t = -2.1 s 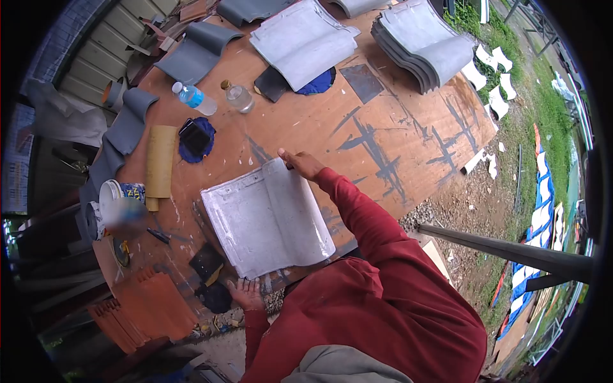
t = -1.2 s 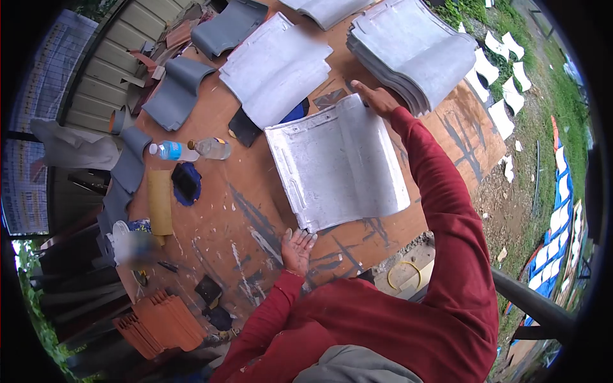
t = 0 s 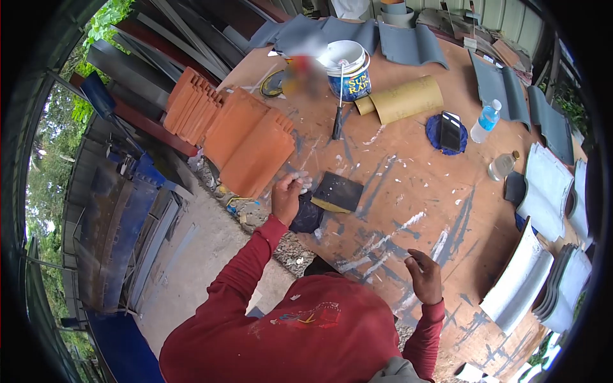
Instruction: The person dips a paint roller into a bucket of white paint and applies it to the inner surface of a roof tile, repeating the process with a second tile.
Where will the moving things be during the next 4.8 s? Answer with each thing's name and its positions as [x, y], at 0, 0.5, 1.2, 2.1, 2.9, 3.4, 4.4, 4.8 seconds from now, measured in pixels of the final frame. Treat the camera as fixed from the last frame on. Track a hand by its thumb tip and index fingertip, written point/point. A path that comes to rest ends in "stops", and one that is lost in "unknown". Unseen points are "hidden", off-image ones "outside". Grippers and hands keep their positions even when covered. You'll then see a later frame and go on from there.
terracotta roof tile: [249, 142] [251, 141] [253, 137] [387, 204] stops
white paint roller with black handle: [340, 101] [340, 101] [340, 101] [340, 101] [350, 77] [334, 47] [339, 58] [341, 63]
left hand: [301, 176]/[307, 172] [218, 119]/[210, 111] [219, 114]/[216, 109] [307, 171]/[309, 165] [300, 192]/[302, 184] [300, 193]/[302, 186] stops
right hand: [409, 257]/[410, 249] [251, 163]/[267, 161] [272, 155]/[293, 162] [338, 150]/[353, 135] [356, 101]/[365, 92] [343, 29]/[343, 31] [328, 37]/[331, 37] [354, 79]/[355, 75]

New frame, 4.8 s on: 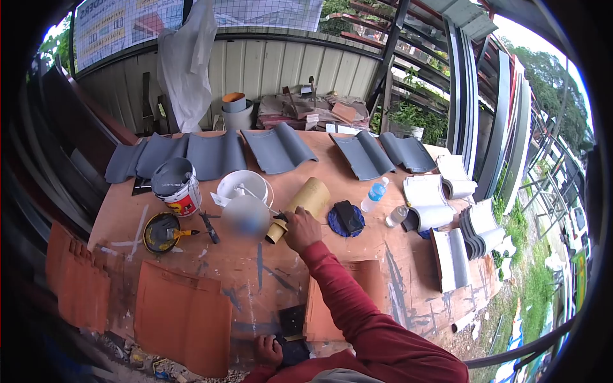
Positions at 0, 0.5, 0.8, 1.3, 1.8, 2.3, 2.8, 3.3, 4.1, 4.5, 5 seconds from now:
white paint roller with black handle: [269, 208] [280, 209] [306, 257] [388, 284] [397, 298] [382, 286] [364, 291] [378, 300] [355, 320] [389, 306] [359, 304]
right hand: [291, 222]/[288, 217] [289, 233]/[288, 229] [323, 278]/[313, 282] [397, 312]/[388, 306] [409, 318]/[404, 311] [407, 292]/[400, 289] [385, 292]/[379, 290] [404, 303]/[398, 296] [377, 316]/[368, 312] [412, 296]/[407, 294] [380, 297]/[375, 295]

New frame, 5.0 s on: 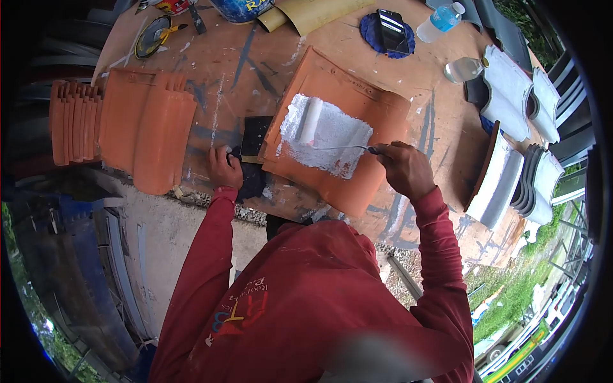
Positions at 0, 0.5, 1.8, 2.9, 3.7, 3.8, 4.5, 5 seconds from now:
white paint roller with black handle: [343, 146] [324, 139] [408, 135] [361, 98] [414, 110] [415, 111] [351, 105] [346, 92]
right hand: [383, 155]/[378, 148] [365, 153]/[361, 145] [437, 140]/[444, 140] [406, 118]/[402, 113] [428, 149]/[423, 149] [430, 150]/[426, 149] [389, 115]/[386, 110] [389, 100]/[385, 93]

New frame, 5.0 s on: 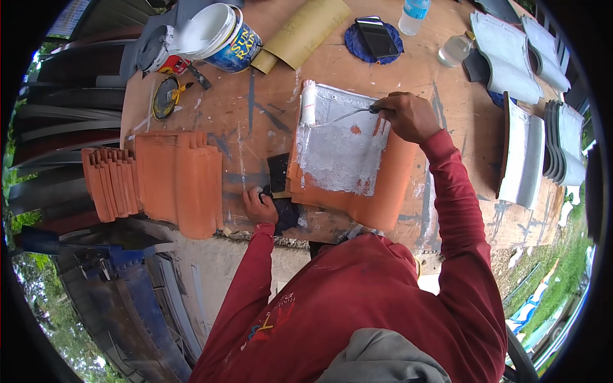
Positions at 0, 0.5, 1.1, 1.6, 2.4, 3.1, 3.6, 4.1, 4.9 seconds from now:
white paint roller with black handle: [345, 116] [348, 109] [345, 106] [304, 181] [301, 145] [398, 161] [384, 148] [394, 153] [387, 150]
right hand: [386, 111]/[381, 106] [393, 114]/[387, 108] [362, 140]/[357, 146] [324, 215]/[330, 215] [306, 185]/[305, 188] [431, 165]/[426, 159] [414, 147]/[410, 144] [426, 166]/[423, 165] [407, 190]/[406, 177]

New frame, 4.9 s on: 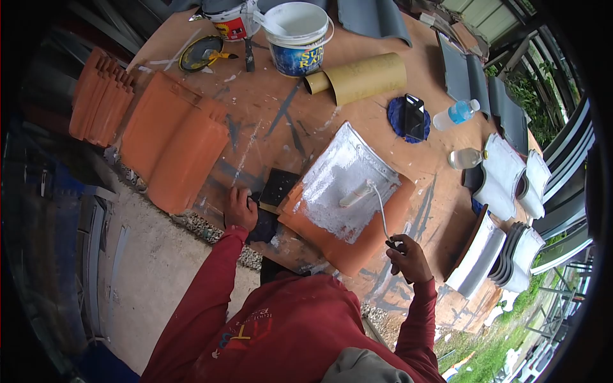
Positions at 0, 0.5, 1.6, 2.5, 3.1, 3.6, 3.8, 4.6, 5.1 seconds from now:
paint-coated stirring stick: [269, 25] [269, 25] [290, 16] [308, 16] [301, 8] [286, 16] [295, 16] hidden hidden
right hand: [389, 250]/[390, 240] [328, 77]/[328, 63] [285, 5]/[292, 1] [303, 4]/[310, 6] outside [281, 9]/[289, 12] [290, 7]/[296, 10] [350, 7]/[354, 9] [391, 247]/[403, 228]

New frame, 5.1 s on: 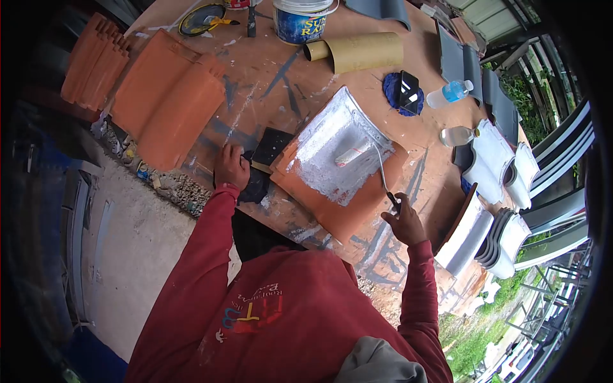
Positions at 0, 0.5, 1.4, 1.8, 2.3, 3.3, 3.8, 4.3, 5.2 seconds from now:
white paint roller with black handle: [381, 169] [348, 162] [332, 191] [324, 193] [336, 210] [309, 193] [333, 180] [324, 164] [378, 234]
right hand: [384, 212]/[397, 193] [374, 197]/[369, 185] [349, 224]/[345, 210] [347, 225]/[339, 211] [358, 240]/[351, 229] [334, 225]/[327, 212] [354, 209]/[350, 200] [348, 196]/[345, 185] [400, 266]/[396, 256]

